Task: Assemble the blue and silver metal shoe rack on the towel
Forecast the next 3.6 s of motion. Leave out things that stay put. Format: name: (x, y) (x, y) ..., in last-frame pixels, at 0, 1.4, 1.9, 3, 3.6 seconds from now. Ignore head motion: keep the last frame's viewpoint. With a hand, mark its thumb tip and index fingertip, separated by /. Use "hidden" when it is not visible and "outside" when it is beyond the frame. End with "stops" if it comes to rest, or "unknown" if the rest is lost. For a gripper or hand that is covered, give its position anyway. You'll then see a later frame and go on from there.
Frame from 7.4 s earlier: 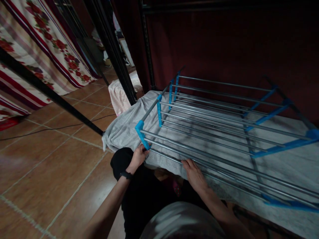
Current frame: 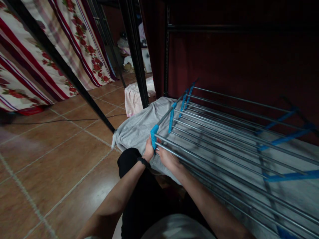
left hand: (152, 134)/(156, 142) (153, 147)/(154, 150) (156, 134)/(161, 139) (158, 134)/(161, 142) (156, 136)/(159, 143)

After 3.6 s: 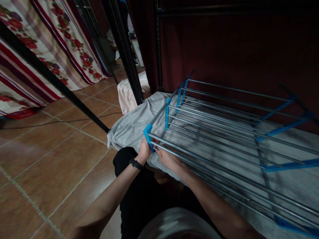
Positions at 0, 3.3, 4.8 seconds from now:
left hand: (150, 134)/(153, 141) (152, 133)/(153, 139) (170, 159)/(176, 161)
right hand: (156, 151)/(153, 146) (163, 156)/(163, 155) (247, 206)/(241, 199)

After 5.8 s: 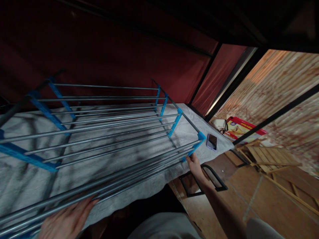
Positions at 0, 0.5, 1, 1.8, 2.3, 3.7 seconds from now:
left hand: (77, 212)/(95, 202) (88, 208)/(97, 199) (87, 207)/(105, 197) stops

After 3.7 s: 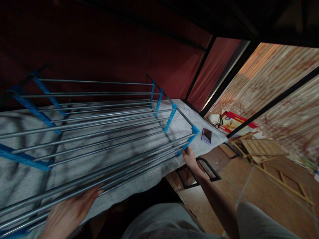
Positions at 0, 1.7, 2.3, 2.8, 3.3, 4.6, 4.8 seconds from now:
blue and silver shoe rack: (114, 127) (114, 127) (114, 127) (114, 126) (115, 127) (114, 137) (114, 137)
silver metal rod: (129, 180) (129, 180) (129, 181) (129, 180) (129, 180) (122, 190) (123, 187)
left hand: (83, 200)/(100, 191) (90, 194)/(97, 187) (91, 194)/(97, 188) (92, 193)/(97, 188) (93, 193)/(98, 189) (101, 196)/(100, 198) (101, 197)/(99, 200)

